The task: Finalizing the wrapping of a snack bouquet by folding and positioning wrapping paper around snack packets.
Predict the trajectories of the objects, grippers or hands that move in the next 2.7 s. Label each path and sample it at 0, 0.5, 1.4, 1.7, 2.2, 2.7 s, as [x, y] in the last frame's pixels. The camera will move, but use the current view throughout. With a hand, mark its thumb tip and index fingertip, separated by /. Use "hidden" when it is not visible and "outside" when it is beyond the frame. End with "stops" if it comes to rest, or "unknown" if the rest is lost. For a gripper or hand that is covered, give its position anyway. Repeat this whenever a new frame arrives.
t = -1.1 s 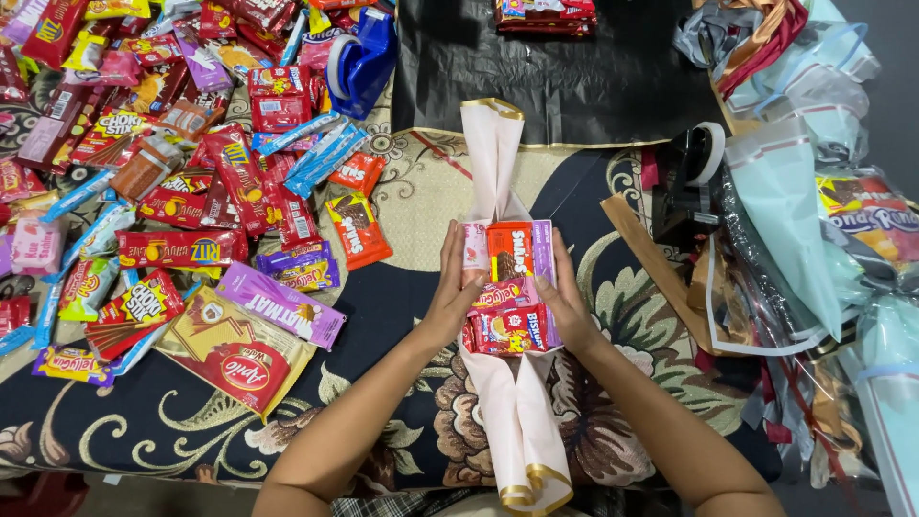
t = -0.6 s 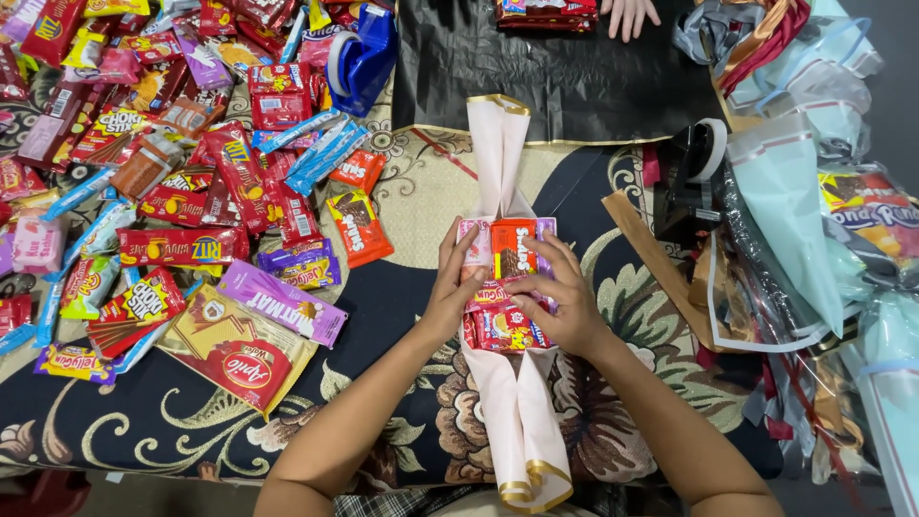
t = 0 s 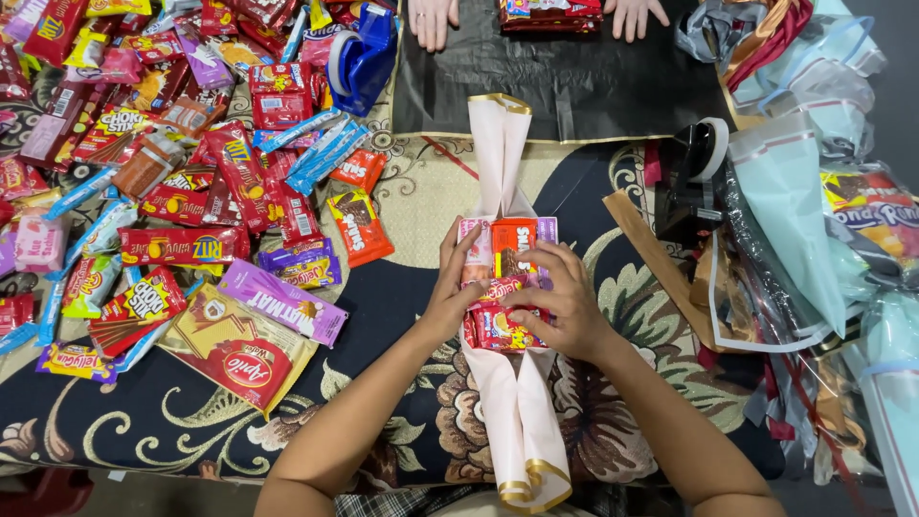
clear white-bordered cellophane wrapping sheet: [773, 241] [773, 241] [773, 241] [773, 241] [766, 233] [795, 216]
left hand: [489, 281]/[480, 223] [463, 260]/[464, 219] [461, 271]/[455, 219] [449, 266]/[449, 219] [456, 265]/[452, 217] [454, 258]/[454, 218]
right hand: [511, 313]/[505, 303] [545, 295]/[527, 283] [572, 264]/[569, 221] [669, 225]/[674, 210] [739, 250]/[761, 226] [831, 252]/[824, 233]

